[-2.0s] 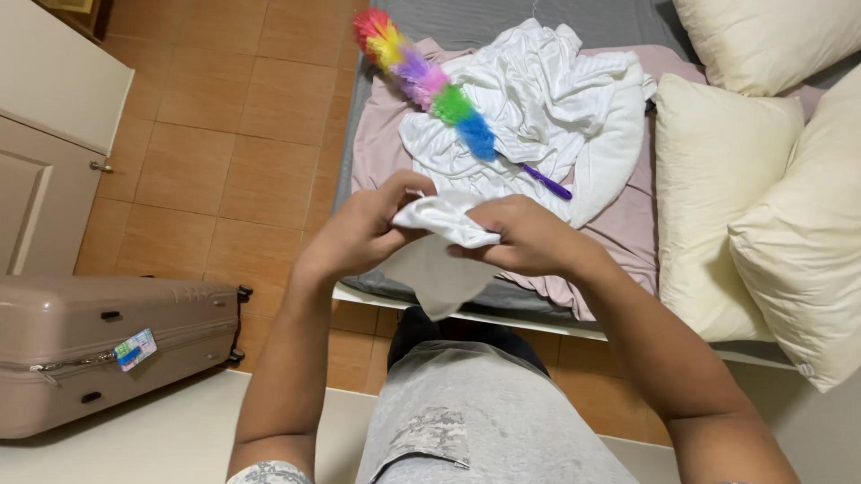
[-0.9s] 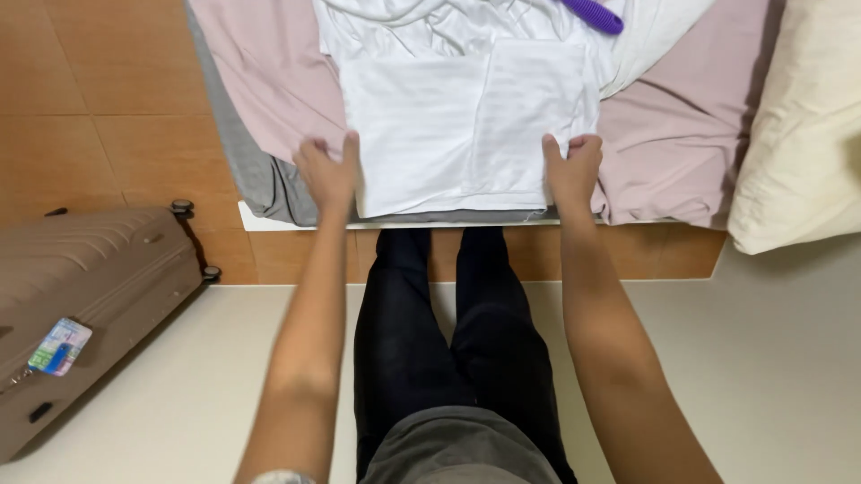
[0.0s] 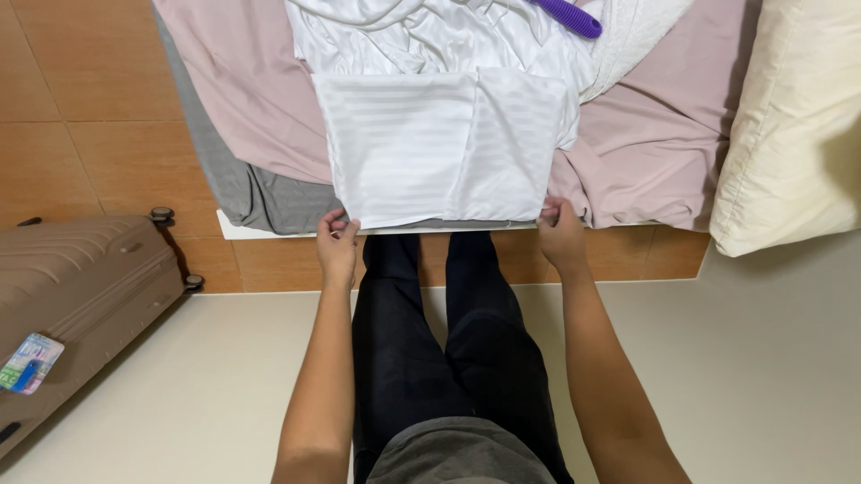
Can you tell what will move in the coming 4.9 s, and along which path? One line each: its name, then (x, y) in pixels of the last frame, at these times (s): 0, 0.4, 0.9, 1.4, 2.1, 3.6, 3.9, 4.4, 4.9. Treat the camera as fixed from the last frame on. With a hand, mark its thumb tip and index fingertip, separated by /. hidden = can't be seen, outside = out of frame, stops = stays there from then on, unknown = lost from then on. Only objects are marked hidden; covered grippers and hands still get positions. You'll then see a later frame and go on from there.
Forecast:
left hand: (358, 220)/(343, 212) (343, 122)/(335, 138) (468, 109)/(454, 132) (487, 97)/(479, 116) (449, 124)/(439, 86) (339, 171)/(313, 154) (484, 136)/(467, 145) (478, 70)/(477, 86) (477, 190)/(463, 191)
right hand: (538, 212)/(546, 200) (528, 113)/(530, 115) (453, 199)/(483, 208) (506, 188)/(537, 179) (497, 119)/(512, 77) (531, 212)/(534, 189) (533, 201)/(557, 209) (519, 224)/(521, 222) (495, 160)/(515, 127)

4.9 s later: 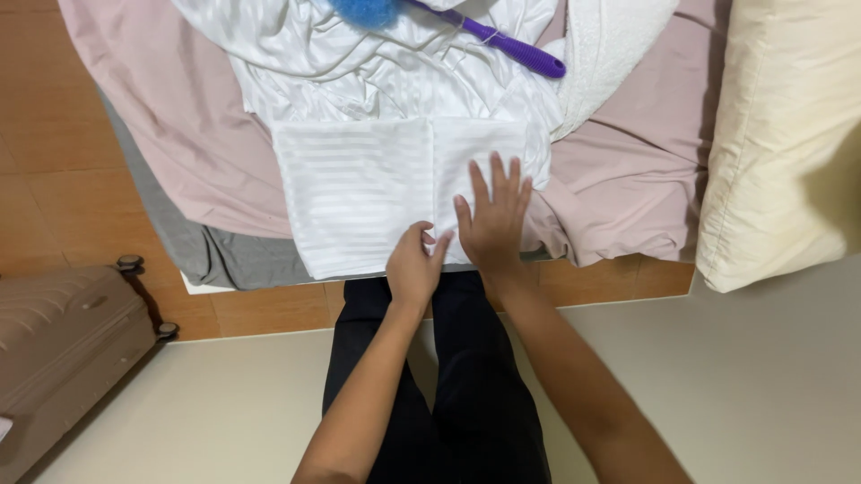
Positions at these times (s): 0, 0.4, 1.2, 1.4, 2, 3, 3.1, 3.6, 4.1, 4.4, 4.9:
white striped pillowcase: (404, 196) (404, 187) (414, 193) (412, 193) (400, 197) outside outside outside hidden (457, 337) (401, 192)
left hand: (446, 228)/(433, 229) (403, 225)/(385, 210) (311, 126)/(310, 139) (290, 134)/(299, 143) (264, 140)/(288, 145) outside unknown
right hand: (463, 196)/(482, 161) (424, 148)/(425, 102) (524, 130)/(544, 157) (515, 144)/(535, 150) (508, 158)/(525, 148) outside unknown

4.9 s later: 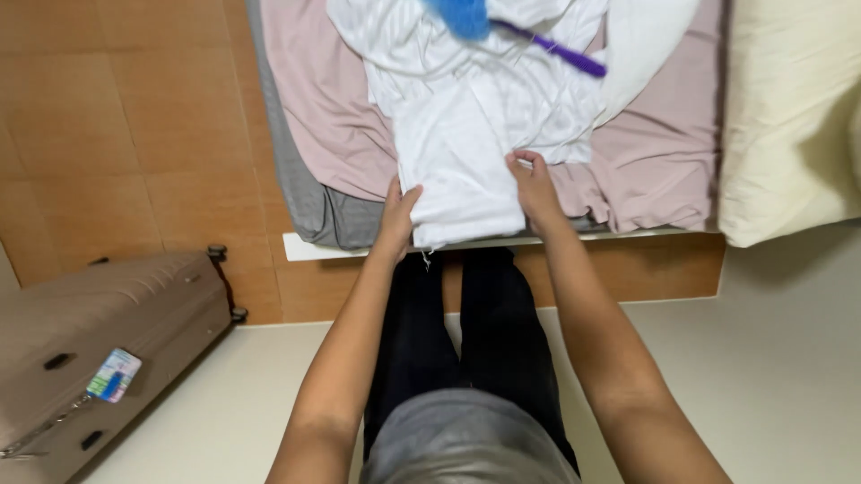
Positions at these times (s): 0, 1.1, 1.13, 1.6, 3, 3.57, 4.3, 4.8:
white striped pillowcase: (457, 168) (427, 153) (429, 154) (438, 156) (438, 156) (434, 154) (434, 142) (432, 151)
left hand: (420, 188)/(414, 168) (415, 210)/(410, 209) (416, 210)/(411, 209) (422, 211)/(415, 210) (424, 202)/(418, 206) (399, 101)/(381, 104) (447, 145)/(438, 116) (455, 251)/(444, 239)
right hand: (508, 162)/(511, 159) (430, 83)/(434, 79) (429, 85)/(434, 80) (440, 89)/(451, 75) (482, 183)/(484, 187) (451, 98)/(458, 114) (468, 121)/(486, 102) (491, 190)/(502, 185)

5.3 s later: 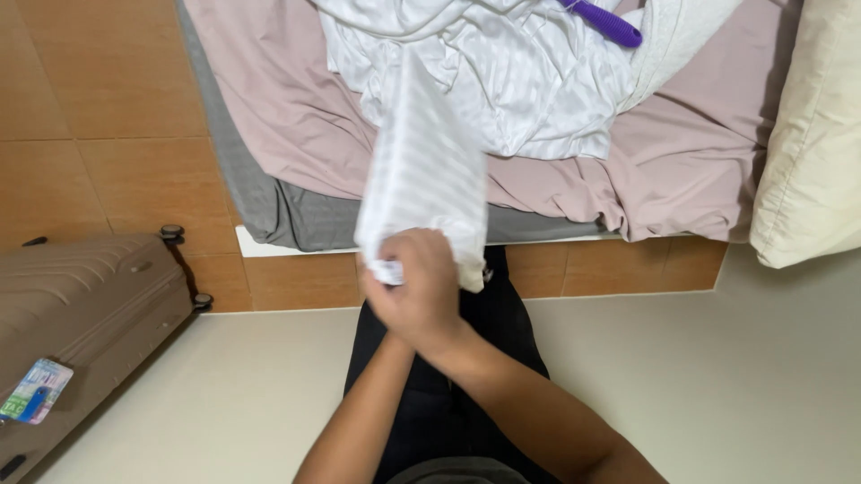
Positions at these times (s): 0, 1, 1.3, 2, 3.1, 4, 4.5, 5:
white striped pillowcase: (424, 181) (409, 187) (419, 183) (405, 199) (401, 208) (404, 191) (411, 199) (415, 189)
left hand: (414, 254)/(427, 232) (395, 264)/(374, 255) (358, 234)/(348, 232) (334, 230)/(345, 237) (352, 235)/(338, 231) (395, 271)/(357, 260) (411, 263)/(414, 262) (424, 259)/(419, 262)
right hand: (375, 260)/(396, 252) (424, 182)/(423, 142) (438, 275)/(419, 255) (402, 217)/(389, 184) (384, 186)/(373, 164) (403, 140)/(403, 95) (470, 170)/(487, 168) (479, 152)/(487, 143)

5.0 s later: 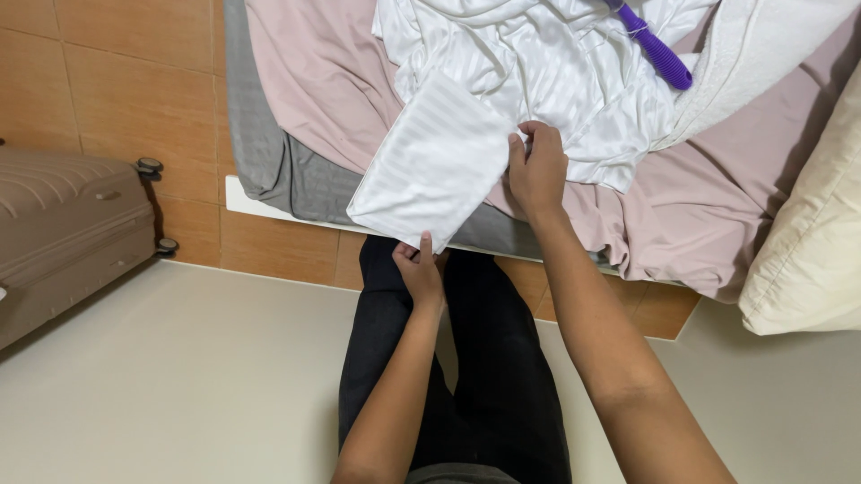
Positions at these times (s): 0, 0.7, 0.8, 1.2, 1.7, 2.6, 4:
white striped pillowcase: (433, 161) (452, 158) (445, 162) (425, 169) (365, 177) (349, 167) hidden
left hand: (425, 236)/(418, 238) (423, 197)/(389, 173) (434, 199)/(402, 172) (393, 177)/(358, 174) (315, 180)/(309, 170) (285, 194)/(249, 179) (809, 396)/outside
right hand: (513, 137)/(522, 129) (469, 153)/(487, 107) (429, 159)/(431, 114) (408, 100)/(419, 60) (429, 171)/(423, 145) (445, 221)/(453, 217) outside

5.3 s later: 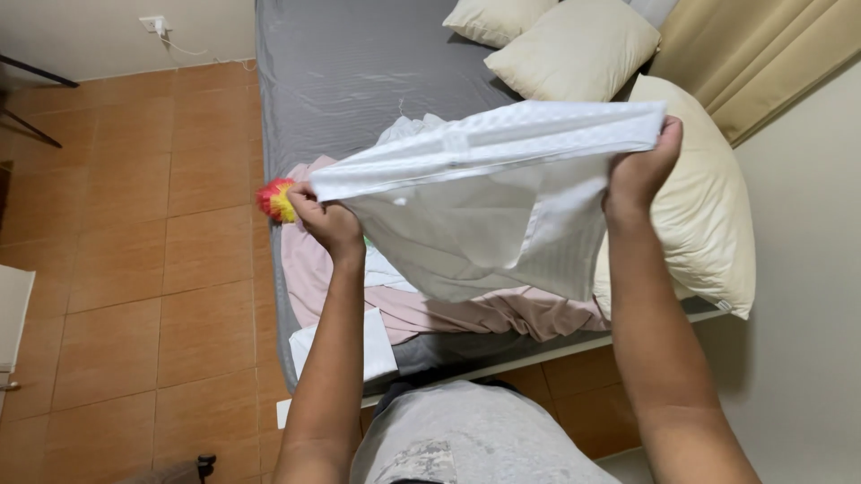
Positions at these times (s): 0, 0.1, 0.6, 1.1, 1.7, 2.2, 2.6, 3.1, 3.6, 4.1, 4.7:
white striped pillowcase: (484, 202) (470, 214) (462, 261) (494, 266) (480, 242) (472, 253) (496, 262) (485, 303) (469, 294) (448, 278) (462, 236)
left hand: (326, 187)/(319, 189) (316, 190)/(306, 189) (332, 205)/(391, 184) (457, 203)/(486, 211) (454, 194)/(470, 192) (468, 184)/(455, 193) (491, 247)/(494, 255) (486, 280)/(487, 300) (407, 253)/(383, 253) (308, 244)/(304, 249) (317, 249)/(316, 254)
right hand: (650, 114)/(649, 113) (624, 120)/(641, 129) (519, 243)/(522, 258) (518, 189)/(509, 188) (518, 176)/(516, 181) (484, 218)/(478, 191) (520, 218)/(535, 206) (486, 305)/(493, 287) (545, 299)/(560, 291) (545, 224)/(567, 236) (543, 169)/(549, 146)

